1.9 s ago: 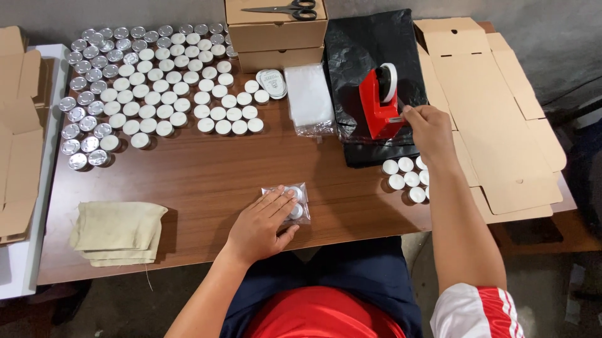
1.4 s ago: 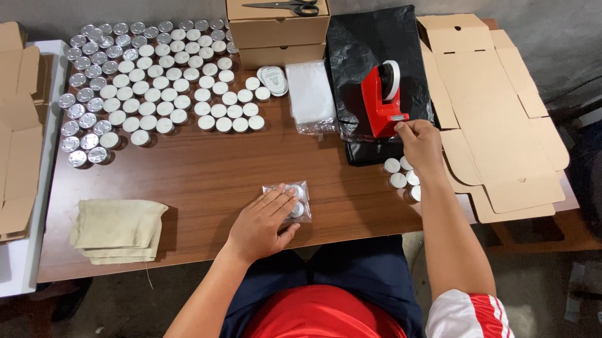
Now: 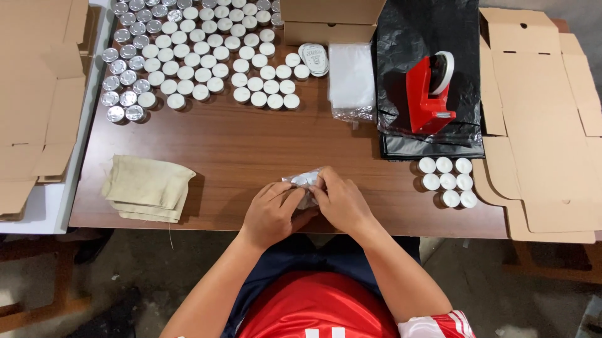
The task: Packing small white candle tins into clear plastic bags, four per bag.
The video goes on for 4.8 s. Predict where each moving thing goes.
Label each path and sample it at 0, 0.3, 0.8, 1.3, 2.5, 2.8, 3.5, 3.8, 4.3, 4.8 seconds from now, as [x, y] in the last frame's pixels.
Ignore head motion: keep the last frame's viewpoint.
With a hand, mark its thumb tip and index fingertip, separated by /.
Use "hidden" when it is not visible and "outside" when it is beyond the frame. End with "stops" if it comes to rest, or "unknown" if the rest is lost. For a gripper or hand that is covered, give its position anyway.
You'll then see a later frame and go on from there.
filled clear bag of candle tins: [303, 189] [300, 188] [299, 191] [301, 192] [312, 193] [306, 171] [294, 169] [237, 140] [202, 126] [207, 125]
left hand: [315, 207]/[303, 190] [313, 206]/[300, 192] [316, 208]/[301, 195] [315, 207]/[304, 184] [296, 210]/[309, 161] [281, 182]/[295, 168] [268, 183]/[267, 170] [261, 188]/[264, 186] [267, 194]/[271, 193] [278, 193]/[280, 190]
right hand: [312, 189]/[320, 189] [310, 188]/[317, 185] [311, 188]/[317, 184] [315, 189]/[321, 181] [324, 205]/[320, 181] [318, 178]/[315, 173] [295, 189]/[296, 151] [241, 157]/[243, 133] [211, 144]/[207, 124] [302, 177]/[298, 160]

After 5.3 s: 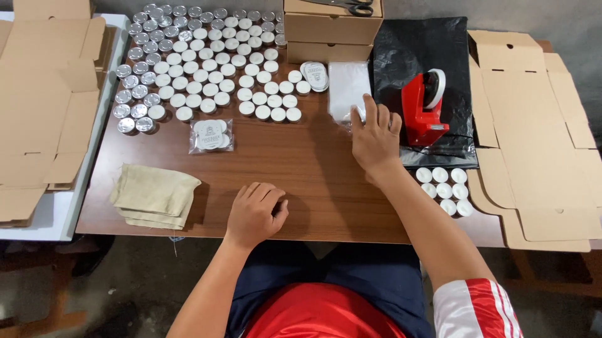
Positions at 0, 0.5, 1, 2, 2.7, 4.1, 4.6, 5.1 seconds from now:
clear plastic bag: hidden [348, 94] [350, 99] [334, 208] [301, 187] [312, 175] stops
white candle tin: [428, 191] [428, 191] [428, 191] [428, 191] [428, 191] [428, 191] [429, 190] [379, 204]
left hand: [284, 200]/[283, 195] [285, 200]/[283, 196] [284, 200]/[282, 195] [327, 218]/[321, 173] [311, 203]/[314, 205] [311, 206]/[315, 201] [311, 203]/[311, 200] [316, 202]/[308, 203]
right hand: [358, 119]/[354, 113] [351, 116]/[352, 122] [354, 126]/[357, 131] [346, 190]/[338, 195] [338, 174]/[332, 162] [337, 204]/[339, 196] [419, 204]/[429, 188] [372, 210]/[380, 202]

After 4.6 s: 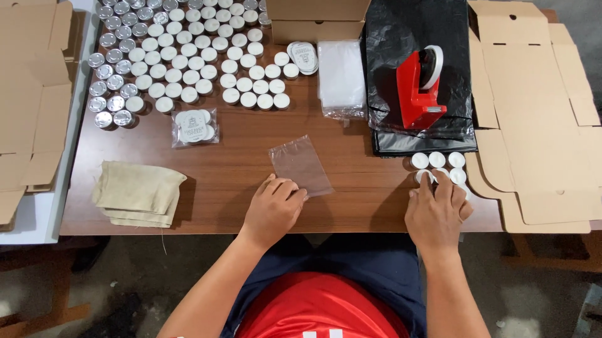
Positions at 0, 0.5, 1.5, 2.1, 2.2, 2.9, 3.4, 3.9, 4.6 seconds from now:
white candle tin: [424, 177] [373, 193] [346, 190] [327, 209] [328, 213] [328, 204] [333, 197] [331, 200] [328, 198]
left hand: [302, 196]/[302, 193] [308, 194]/[299, 195] [313, 199]/[309, 199] [311, 197]/[307, 195] [314, 196]/[308, 195] [311, 203]/[311, 197] [323, 207]/[316, 197] [317, 200]/[314, 199] [313, 202]/[313, 201]
right hand: [414, 193]/[424, 176] [365, 201]/[374, 192] [343, 196]/[345, 186] [323, 217]/[324, 207] [322, 220]/[323, 212] [324, 211]/[324, 198] [330, 205]/[331, 192] [329, 206]/[328, 196] [329, 204]/[330, 198]

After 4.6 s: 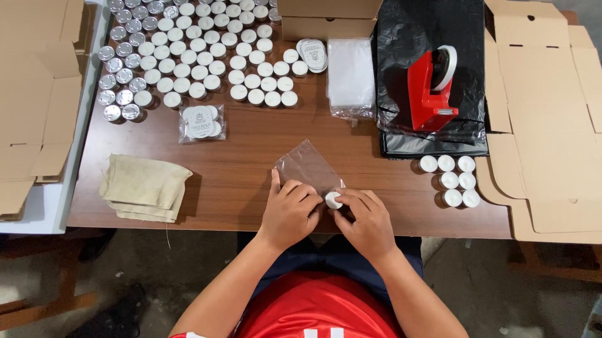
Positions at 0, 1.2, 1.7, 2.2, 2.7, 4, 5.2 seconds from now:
white candle tin: [334, 200] [332, 161] stops
white candle tin: [429, 163] [429, 163] [408, 178] [332, 195] [316, 182] [303, 172] [303, 172]
white candle tin: [446, 163] [446, 163] [446, 163] [446, 163] [446, 163] [379, 184] [315, 162]
left hand: [318, 203]/[318, 202] [322, 199]/[318, 199] [317, 194]/[313, 193] [317, 195]/[315, 194] [309, 193]/[313, 196] [317, 194]/[314, 195] [315, 193]/[315, 195]
right hand: [334, 205]/[336, 199] [349, 197]/[350, 178] [402, 184]/[409, 170] [330, 202]/[329, 194] [331, 195]/[333, 196] [372, 194]/[384, 186] [337, 204]/[339, 207]

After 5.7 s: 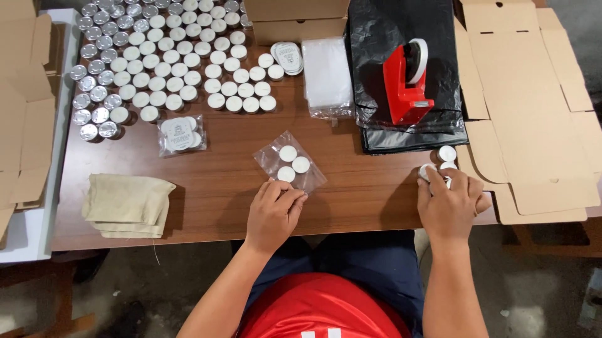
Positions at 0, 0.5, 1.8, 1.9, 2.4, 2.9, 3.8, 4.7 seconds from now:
white candle tin: [428, 173] [331, 189] [279, 167] stops
white printed label card: hidden hidden hidden hidden hidden hidden [284, 54] [290, 82]
left hand: [304, 195]/[299, 197] [302, 193]/[299, 193] [294, 195]/[295, 195] [295, 195]/[295, 196] [295, 193]/[295, 194] [294, 192]/[292, 193] stops
right hand: [423, 183]/[429, 172] [329, 199]/[330, 191] [303, 215]/[302, 200] [305, 216]/[302, 198] [315, 217]/[311, 188] [306, 219]/[302, 176] [290, 70]/[288, 59] [308, 81]/[301, 80]

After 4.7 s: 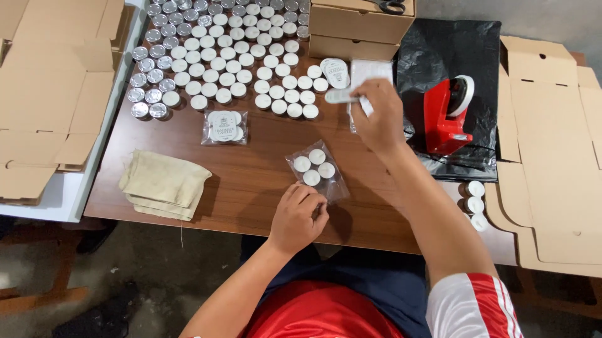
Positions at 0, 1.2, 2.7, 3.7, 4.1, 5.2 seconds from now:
white printed label card: [341, 96] [342, 215] [323, 179] [313, 164] stops
left hand: [322, 203]/[324, 204] [319, 204]/[320, 197] [312, 200]/[315, 198] [312, 201]/[316, 200] [322, 206]/[320, 196] [321, 192]/[303, 170]
right hand: [358, 98]/[353, 96] [352, 225]/[356, 229] [328, 194]/[334, 202] [324, 183]/[327, 177] [325, 182]/[329, 175] [326, 186]/[329, 166]

